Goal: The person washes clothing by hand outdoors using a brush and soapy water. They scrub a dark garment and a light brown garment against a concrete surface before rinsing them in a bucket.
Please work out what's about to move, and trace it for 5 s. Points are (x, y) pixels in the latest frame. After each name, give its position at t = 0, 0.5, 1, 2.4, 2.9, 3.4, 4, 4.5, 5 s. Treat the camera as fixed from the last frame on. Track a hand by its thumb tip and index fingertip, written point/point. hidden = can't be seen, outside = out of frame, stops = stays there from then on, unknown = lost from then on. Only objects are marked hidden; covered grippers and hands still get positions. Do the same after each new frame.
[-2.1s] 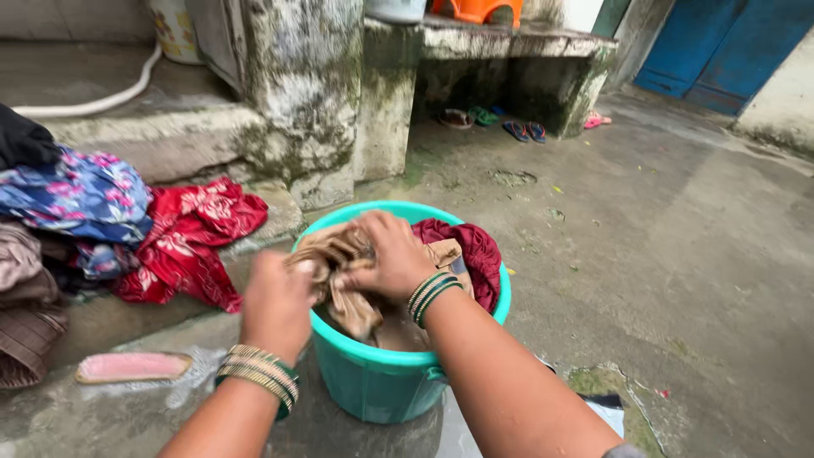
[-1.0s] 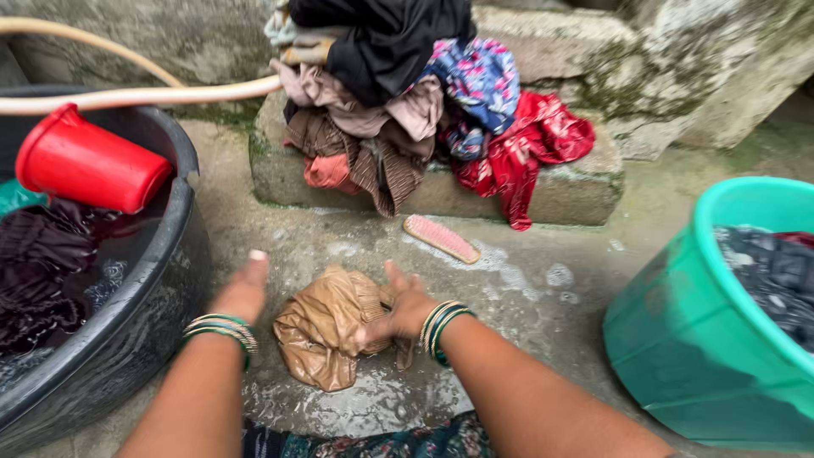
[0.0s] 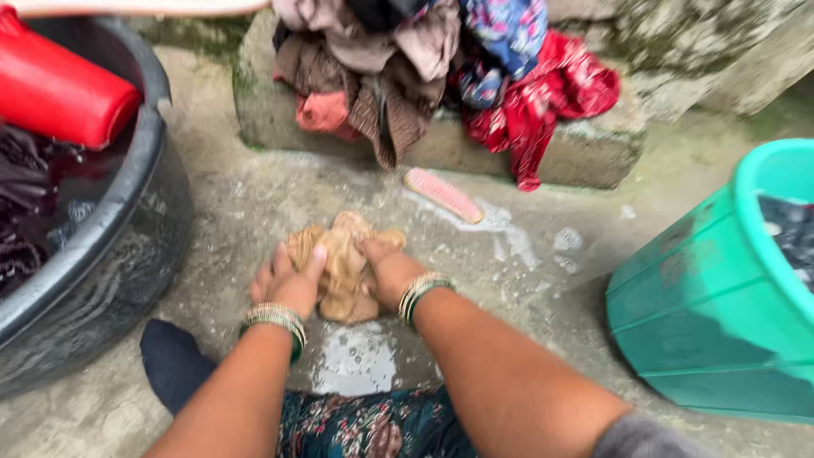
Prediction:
light brown shorts: (343, 265) (353, 220) (322, 258) (318, 214) (324, 255) (330, 220) (330, 220) (339, 267) (330, 269)
pink scrub brush: (444, 196) (444, 196) (444, 196) (444, 196) (444, 196) (452, 189) (461, 180) (320, 282) (282, 218)
left hand: (321, 257)/(275, 247) (350, 217)/(315, 163) (242, 164)/(241, 165) (227, 267)/(241, 255) (367, 308)/(351, 266) (474, 224)/(490, 196) (443, 167)/(429, 151) (338, 256)/(307, 238) (306, 237)/(299, 198)
right hand: (354, 300)/(360, 243) (382, 168)/(370, 167) (403, 211)/(395, 177) (415, 256)/(414, 260) (413, 288)/(406, 233) (474, 235)/(484, 223) (489, 189)/(510, 179) (381, 311)/(380, 272) (386, 357)/(393, 266)

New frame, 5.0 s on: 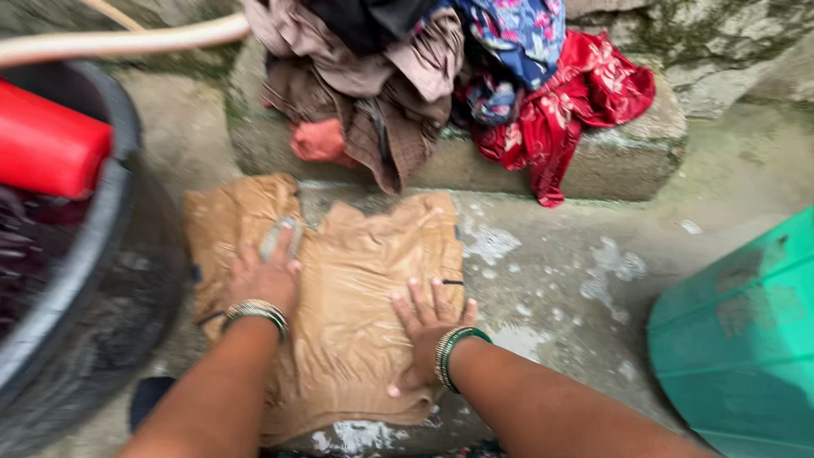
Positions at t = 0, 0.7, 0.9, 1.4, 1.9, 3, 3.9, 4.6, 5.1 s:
light brown shorts: (331, 305) (310, 294) (316, 301) (316, 299) (313, 293) (302, 291) (304, 276) (329, 297) (294, 297)
pink scrub brush: (280, 248) (396, 311) (240, 262) (230, 268) (239, 262) (390, 284) (406, 277) (330, 215) (228, 253)
left hand: (306, 269)/(296, 226) (374, 321)/(358, 291) (266, 270)/(235, 263) (257, 276)/(221, 260) (265, 273)/(231, 247) (385, 303)/(367, 282) (392, 301)/(386, 283) (349, 245)/(346, 208) (245, 274)/(219, 236)
right hand: (396, 404)/(400, 296) (392, 402)/(392, 300) (389, 400)/(391, 290) (385, 384)/(389, 288) (384, 383)/(387, 285) (409, 357)/(413, 260) (370, 456)/(329, 370) (382, 440)/(335, 377) (340, 366)/(330, 367)

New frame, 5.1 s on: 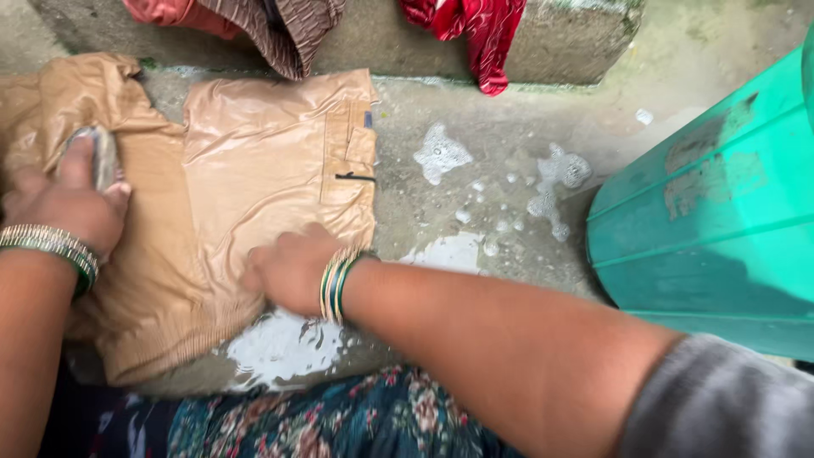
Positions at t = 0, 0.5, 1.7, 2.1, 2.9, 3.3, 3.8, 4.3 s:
light brown shorts: (191, 210) (284, 183) (261, 184) (260, 183) (261, 172) (265, 178) (240, 260) (275, 244)
pink scrub brush: (92, 163) (263, 224) (197, 166) (220, 164) (262, 142) (158, 104) (122, 228) (280, 93)
left hand: (123, 188)/(71, 140) (272, 200)/(224, 176) (215, 182)/(174, 182) (227, 201)/(196, 167) (267, 154)/(230, 153) (177, 122)/(151, 84) (143, 216)/(116, 207) (294, 115)/(277, 71)
right hand: (263, 284)/(255, 288) (377, 202)/(377, 189) (300, 288)/(283, 218) (300, 283)/(282, 213) (297, 285)/(280, 213) (298, 271)/(279, 213) (293, 222)/(310, 169) (314, 334)/(314, 221)

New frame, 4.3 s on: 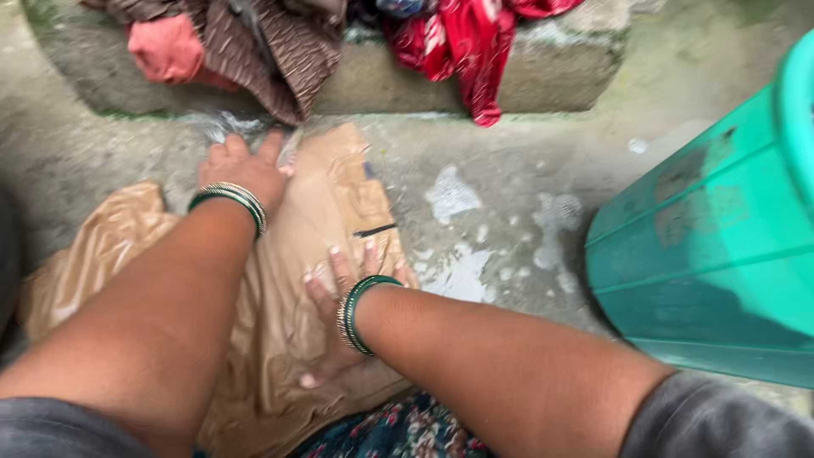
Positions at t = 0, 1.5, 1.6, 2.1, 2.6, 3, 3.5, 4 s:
light brown shorts: (273, 299) (280, 313) (264, 317) (275, 300) (240, 307) (227, 294) (266, 324) (270, 320)
pink scrub brush: (277, 150) (263, 207) (217, 193) (203, 161) (332, 275) (306, 230) (234, 182) (153, 201)
left hand: (291, 170)/(274, 130) (271, 222)/(250, 210) (223, 212)/(198, 174) (229, 159)/(187, 137) (319, 295)/(321, 240) (315, 249)/(316, 205) (259, 176)/(235, 152) (190, 243)/(134, 212)
right hand: (313, 392)/(312, 273) (349, 311)/(358, 239) (354, 302)/(358, 241) (389, 144)/(393, 136) (309, 386)/(306, 320) (301, 387)/(297, 276) (269, 336)/(289, 277) (303, 230)/(309, 224)

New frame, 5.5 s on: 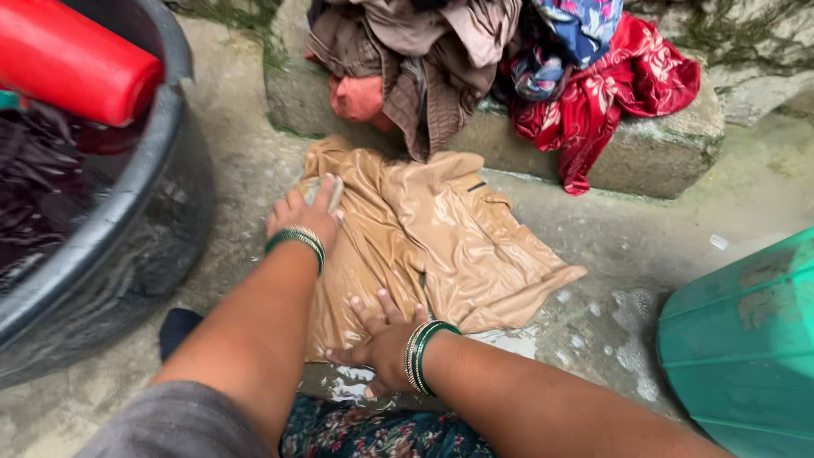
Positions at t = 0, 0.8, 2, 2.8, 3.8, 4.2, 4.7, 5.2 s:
light brown shorts: (407, 248) (390, 235) (404, 232) (355, 227) (347, 224) (345, 229) (338, 233) (345, 234)
pink scrub brush: (320, 197) (339, 259) (273, 226) (382, 269) (342, 257) (310, 286) (394, 281) (390, 272)
left hand: (338, 216)/(328, 179) (338, 250)/(311, 227) (302, 246)/(277, 200) (379, 287)/(373, 264) (353, 278)/(344, 233) (327, 281)/(303, 239) (385, 303)/(387, 254) (394, 298)/(402, 256)
right hand: (374, 408)/(329, 362) (378, 355)/(366, 284) (381, 339)/(371, 278) (389, 335)/(394, 259) (415, 372)/(392, 270) (402, 290)/(397, 272) (389, 346)/(404, 292) (383, 380)/(406, 281)

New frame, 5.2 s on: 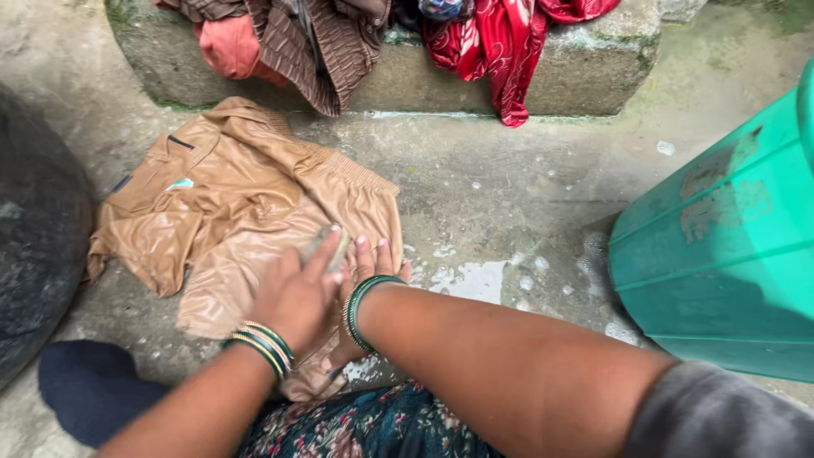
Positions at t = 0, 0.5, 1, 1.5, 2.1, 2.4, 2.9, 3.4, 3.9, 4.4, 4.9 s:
light brown shorts: (261, 223) (261, 230) (256, 227) (257, 250) (274, 255) (268, 241) (252, 236) (261, 243) (250, 260) (249, 254) (238, 247)
pink scrub brush: (324, 254) (341, 257) (298, 228) (271, 271) (243, 168) (335, 231) (319, 239) (261, 226) (333, 244) (325, 233) (312, 219)
left hand: (334, 282)/(335, 235) (344, 283)/(343, 233) (309, 251)/(306, 204) (288, 289)/(275, 239) (266, 184)/(240, 155) (330, 246)/(317, 209) (322, 279)/(321, 240) (271, 254)/(256, 212) (336, 260)/(328, 218) (323, 251)/(315, 218) (326, 238)/(288, 207)
right hand: (330, 371)/(343, 260) (324, 406)/(317, 301) (341, 292)/(335, 244) (340, 327)/(349, 300) (323, 326)/(349, 239) (343, 331)/(363, 243) (324, 335)/(345, 245) (323, 271)/(305, 216) (327, 319)/(330, 239) (324, 328)/(340, 238) (318, 323)/(340, 230)

